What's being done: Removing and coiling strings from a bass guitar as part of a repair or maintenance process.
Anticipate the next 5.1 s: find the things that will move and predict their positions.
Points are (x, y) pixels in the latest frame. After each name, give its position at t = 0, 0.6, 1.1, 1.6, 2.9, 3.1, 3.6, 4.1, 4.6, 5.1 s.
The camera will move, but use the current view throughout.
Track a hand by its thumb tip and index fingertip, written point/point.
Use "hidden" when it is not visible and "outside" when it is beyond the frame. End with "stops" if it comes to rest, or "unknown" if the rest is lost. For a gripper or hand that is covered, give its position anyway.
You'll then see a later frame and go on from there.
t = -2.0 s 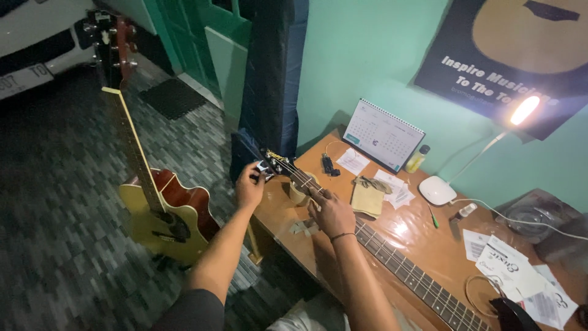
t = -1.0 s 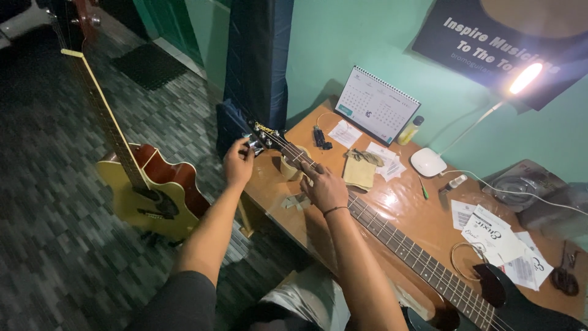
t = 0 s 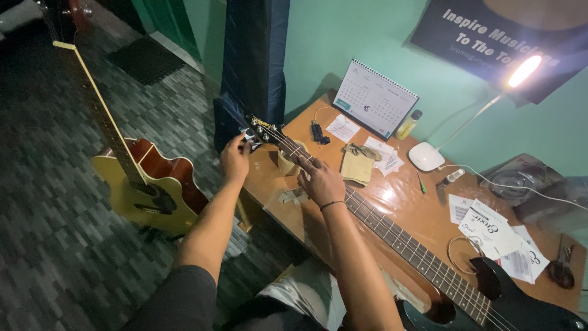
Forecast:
left hand: (249, 145)/(244, 134) (247, 142)/(245, 141) (248, 150)/(246, 136) (245, 139)/(240, 139) (249, 146)/(246, 138) (248, 136)/(247, 143) (249, 147)/(245, 135) (249, 135)/(250, 145) (248, 139)/(247, 144) (248, 146)/(246, 138)
right hand: (301, 172)/(299, 162) (301, 173)/(298, 163) (300, 173)/(298, 163) (301, 173)/(298, 163) (315, 173)/(318, 172) (316, 175)/(322, 173) (332, 180)/(339, 176) (331, 184)/(340, 180) stops

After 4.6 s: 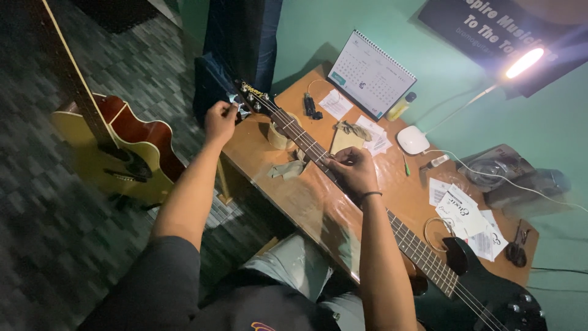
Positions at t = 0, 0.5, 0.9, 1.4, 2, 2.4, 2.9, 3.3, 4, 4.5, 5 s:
left hand: (237, 106)/(235, 112) (236, 114)/(234, 104) (236, 102)/(238, 112) (237, 116)/(232, 101) (236, 101)/(237, 113) (233, 108)/(227, 104) (239, 114)/(234, 105) (236, 101)/(237, 114) (238, 119)/(236, 101) (235, 112)/(233, 102) (237, 100)/(233, 110)

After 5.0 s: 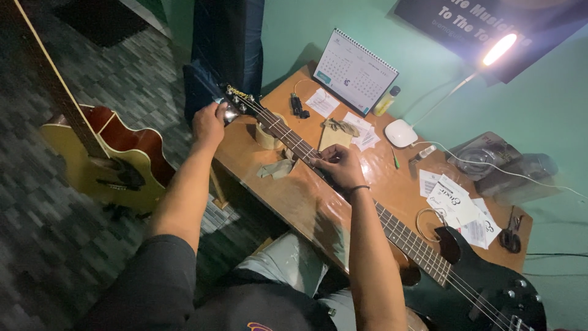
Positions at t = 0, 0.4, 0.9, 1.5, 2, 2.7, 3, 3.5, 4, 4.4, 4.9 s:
left hand: (225, 104)/(222, 114) (223, 104)/(225, 117) (220, 103)/(227, 119) (226, 110)/(219, 109) (224, 115)/(218, 106) (227, 108)/(223, 111) (226, 106)/(224, 112) (227, 110)/(222, 113) (284, 131)/(284, 121) (336, 185)/(337, 156) (294, 148)/(298, 141)
right hand: (312, 165)/(320, 158) (314, 161)/(321, 156) (315, 160)/(321, 156) (314, 161)/(321, 156) (314, 160)/(323, 156) (315, 163)/(323, 156) (317, 160)/(324, 156) (315, 159)/(323, 155) (333, 168)/(338, 163) (383, 234)/(400, 221) (385, 244)/(399, 234)

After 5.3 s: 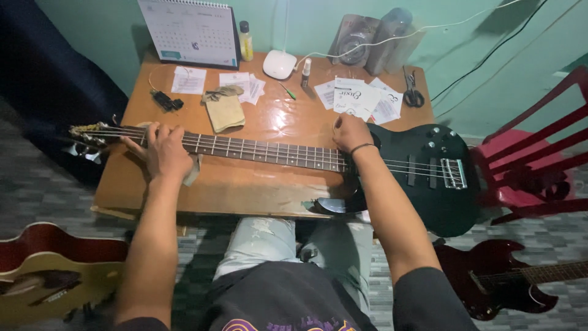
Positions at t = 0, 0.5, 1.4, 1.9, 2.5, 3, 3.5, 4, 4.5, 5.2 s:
coiled metal bass string: (344, 129) (321, 128) (311, 177) (317, 181) (323, 198) (311, 196) (300, 183) (302, 184) (301, 185) (308, 202)
left hand: (188, 146)/(186, 135) (213, 173)/(188, 120) (283, 161)/(285, 169) (258, 157)/(262, 174) (302, 204)/(311, 183) (295, 183)/(289, 175) (276, 165)/(286, 173) (280, 165)/(289, 175) (290, 172)/(286, 177) (293, 180)/(290, 170)
right hand: (335, 132)/(337, 125) (329, 122)/(329, 110) (331, 167)/(330, 152) (338, 165)/(340, 165) (339, 172)/(340, 174) (335, 179)/(336, 171) (358, 161)/(338, 168) (354, 179)/(350, 195) (335, 200)/(334, 210) (329, 179)/(318, 168)

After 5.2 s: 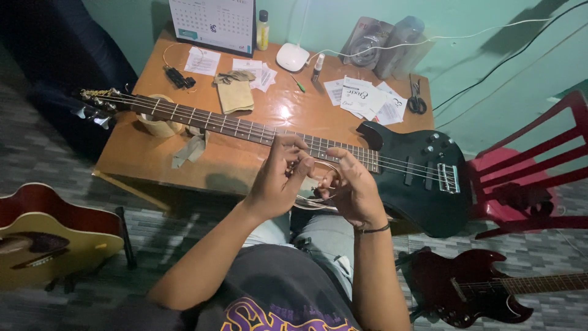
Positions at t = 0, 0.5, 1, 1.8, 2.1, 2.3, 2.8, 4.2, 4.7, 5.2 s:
coiled metal bass string: (317, 182) (290, 148) (300, 141) (318, 165) (311, 171) (307, 170) (300, 171) (295, 156) (294, 155) (298, 158)
left hand: (308, 157)/(305, 148) (260, 129)/(252, 113) (270, 136)/(265, 109) (298, 181)/(286, 166) (308, 184)/(291, 158) (287, 161)/(305, 158) (277, 140)/(281, 159) (265, 133)/(287, 144) (267, 132)/(289, 148) (270, 136)/(288, 154)
right hand: (340, 162)/(329, 152) (346, 155)/(339, 152) (386, 163)/(379, 150) (342, 172)/(333, 174) (321, 183)/(319, 173) (322, 183)/(318, 169) (312, 201)/(314, 175) (314, 179)/(314, 182) (316, 180)/(317, 178) (308, 184)/(313, 185)

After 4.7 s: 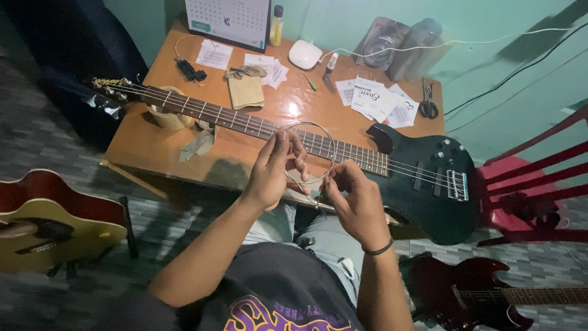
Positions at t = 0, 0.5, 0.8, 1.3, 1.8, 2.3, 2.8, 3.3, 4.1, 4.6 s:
coiled metal bass string: (306, 155) (310, 158) (304, 155) (320, 160) (325, 157) (318, 162) (320, 157) (304, 165) (315, 167) (312, 167)
left hand: (281, 130)/(301, 147) (284, 135)/(299, 154) (280, 134)/(293, 151) (291, 150)/(297, 169) (307, 157)/(306, 166) (311, 160)/(309, 168) (287, 139)/(302, 154) (282, 138)/(285, 157) (288, 144)/(291, 160) (286, 143)/(292, 160)
right hand: (327, 181)/(328, 180) (319, 186)/(324, 186) (327, 180)/(328, 180) (336, 170)/(339, 171) (342, 169)/(347, 172) (328, 177)/(336, 169) (346, 165)/(338, 159) (337, 174)/(337, 172) (350, 166)/(346, 172) (338, 170)/(334, 177)

